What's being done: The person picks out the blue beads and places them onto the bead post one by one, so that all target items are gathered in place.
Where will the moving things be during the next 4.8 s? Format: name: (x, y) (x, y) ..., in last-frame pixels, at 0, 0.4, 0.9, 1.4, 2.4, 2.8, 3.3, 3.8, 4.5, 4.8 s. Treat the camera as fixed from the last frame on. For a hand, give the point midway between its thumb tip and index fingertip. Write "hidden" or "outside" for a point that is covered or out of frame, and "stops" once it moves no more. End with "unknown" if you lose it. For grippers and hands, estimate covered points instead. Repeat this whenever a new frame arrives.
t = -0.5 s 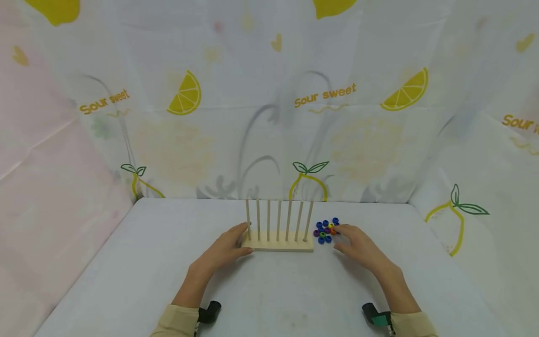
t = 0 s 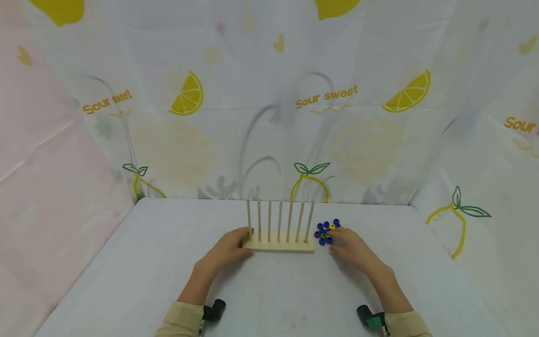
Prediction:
blue bead: (329, 241) (329, 242) (328, 244) (329, 243) (325, 220) (325, 213) (322, 201) (316, 200) (313, 204) (311, 207)
right hand: (325, 243) (325, 245) (323, 248) (323, 248) (320, 222) (319, 214) (315, 203) (309, 202) (306, 204) (306, 209)

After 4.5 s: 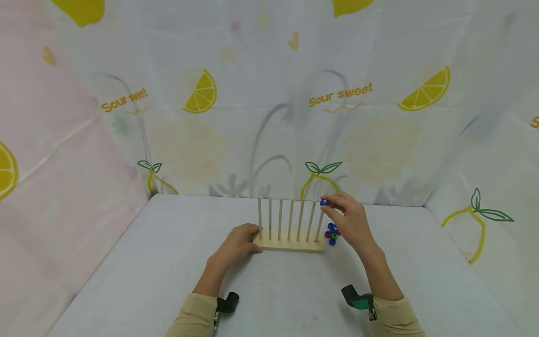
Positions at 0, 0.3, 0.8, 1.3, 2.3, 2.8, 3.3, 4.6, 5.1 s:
blue bead: (324, 203) (323, 206) (321, 214) (319, 222) (317, 235) (317, 239) stops
right hand: (317, 204) (317, 209) (316, 218) (314, 226) (312, 240) (312, 242) (314, 242) (329, 241) (327, 243)

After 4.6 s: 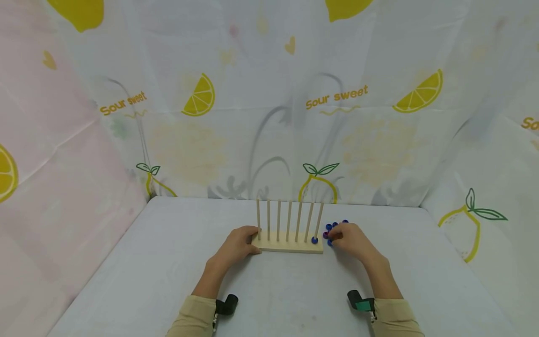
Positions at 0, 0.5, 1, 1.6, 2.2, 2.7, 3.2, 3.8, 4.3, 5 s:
blue bead: (329, 242) (329, 243) (328, 242) (328, 239) (329, 233) (328, 226) (329, 216) (329, 209) (329, 204) (326, 200)
right hand: (327, 241) (325, 244) (324, 244) (324, 243) (323, 236) (323, 228) (324, 218) (324, 209) (323, 205) (320, 201)

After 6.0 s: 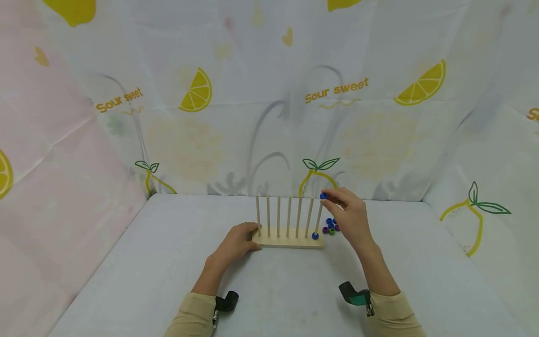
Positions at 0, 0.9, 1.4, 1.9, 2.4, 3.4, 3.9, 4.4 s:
blue bead: (323, 196) (323, 197) (323, 198) (321, 203) (320, 209) (318, 216) (317, 221) (316, 225)
right hand: (317, 198) (317, 199) (317, 200) (316, 204) (315, 212) (313, 219) (312, 225) (312, 228)

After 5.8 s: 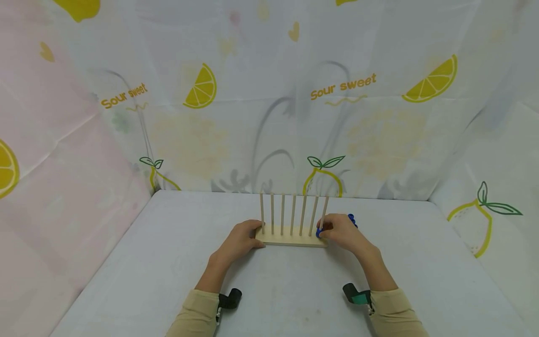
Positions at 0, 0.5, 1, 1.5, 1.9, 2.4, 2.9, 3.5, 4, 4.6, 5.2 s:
right hand: (315, 234) (316, 235) (321, 231) (326, 228) (331, 226) (339, 226) (345, 224) (351, 224) (351, 224) (351, 231) (353, 233)

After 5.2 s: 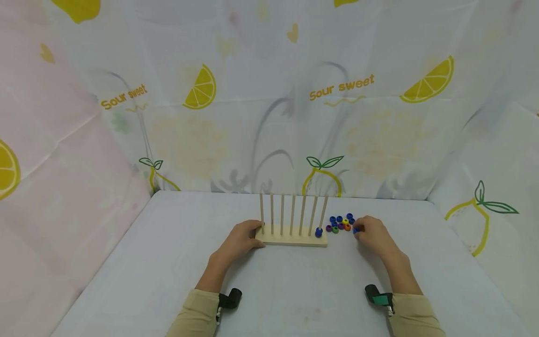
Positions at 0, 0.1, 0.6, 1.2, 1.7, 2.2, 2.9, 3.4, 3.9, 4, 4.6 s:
blue bead: (357, 229) (357, 229) (355, 224) (350, 218) (348, 213) (346, 208) (342, 203) (339, 197) (335, 194) (334, 194) (328, 193)
right hand: (352, 233) (352, 232) (350, 227) (346, 220) (343, 215) (340, 210) (337, 204) (333, 198) (329, 195) (328, 194) (322, 194)

